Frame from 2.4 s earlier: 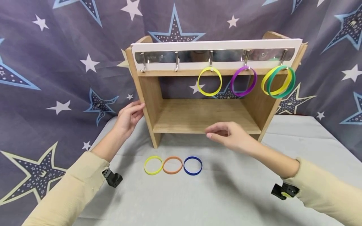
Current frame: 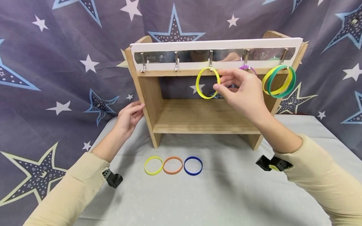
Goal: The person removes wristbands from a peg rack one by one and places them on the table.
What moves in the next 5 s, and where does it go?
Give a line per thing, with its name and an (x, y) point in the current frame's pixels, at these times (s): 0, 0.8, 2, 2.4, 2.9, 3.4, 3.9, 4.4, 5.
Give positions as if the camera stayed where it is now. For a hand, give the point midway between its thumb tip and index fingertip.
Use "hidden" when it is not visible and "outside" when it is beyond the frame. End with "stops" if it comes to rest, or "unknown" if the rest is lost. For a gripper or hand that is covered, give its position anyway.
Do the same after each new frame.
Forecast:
yellow wristband: (208, 83) (205, 86) (196, 119) (196, 129) (207, 139) (217, 148) (218, 159) (216, 164) (214, 165)
right hand: (211, 79) (211, 80) (202, 114) (202, 126) (211, 136) (220, 145) (220, 156) (218, 161) (215, 162)

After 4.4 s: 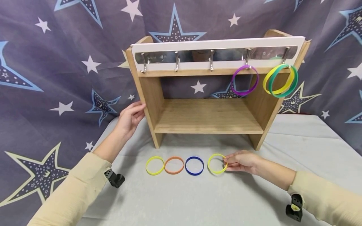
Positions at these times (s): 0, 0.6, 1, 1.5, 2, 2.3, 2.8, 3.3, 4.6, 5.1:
right hand: (219, 161) (217, 162) (219, 160) (222, 155) (226, 145) (227, 139) (229, 129) (235, 114) (247, 84) (250, 79)

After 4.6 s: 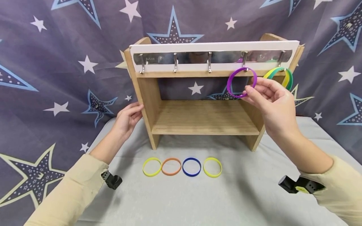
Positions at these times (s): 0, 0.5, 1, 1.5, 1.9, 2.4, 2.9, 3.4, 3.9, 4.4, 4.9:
purple wristband: (242, 83) (242, 81) (239, 85) (235, 93) (231, 105) (227, 116) (222, 130) (221, 143) (224, 150) (228, 157) (231, 163)
right hand: (244, 86) (247, 81) (245, 86) (240, 94) (234, 105) (231, 116) (226, 129) (223, 140) (224, 144) (228, 150) (230, 156)

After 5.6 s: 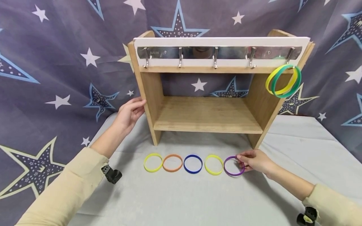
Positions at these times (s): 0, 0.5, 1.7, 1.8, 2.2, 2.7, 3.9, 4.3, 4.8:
green wristband: (287, 82) (287, 82) (287, 82) (287, 82) (287, 82) (288, 82) (266, 106) (256, 123) (253, 135)
right hand: (233, 158) (240, 151) (276, 107) (279, 103) (291, 92) (293, 90) (275, 105) (264, 119) (258, 129)

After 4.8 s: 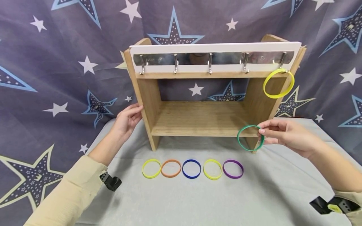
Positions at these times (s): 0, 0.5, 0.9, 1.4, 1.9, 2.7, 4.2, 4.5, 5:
green wristband: (251, 138) (255, 146) (257, 150) (257, 162) (255, 170) stops
right hand: (255, 132) (258, 139) (259, 144) (259, 155) (255, 164) (260, 157) (271, 125) (272, 118) (274, 108)

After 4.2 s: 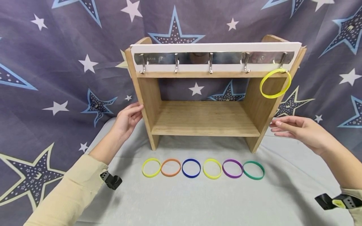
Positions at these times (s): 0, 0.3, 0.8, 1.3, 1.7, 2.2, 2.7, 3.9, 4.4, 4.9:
yellow wristband: (276, 83) (276, 83) (276, 83) (276, 83) (278, 85) (281, 80) (273, 95) (272, 125) (275, 131) (277, 144)
right hand: (270, 125) (272, 118) (274, 108) (278, 98) (283, 92) (291, 86) (282, 97) (276, 124) (277, 128) unknown

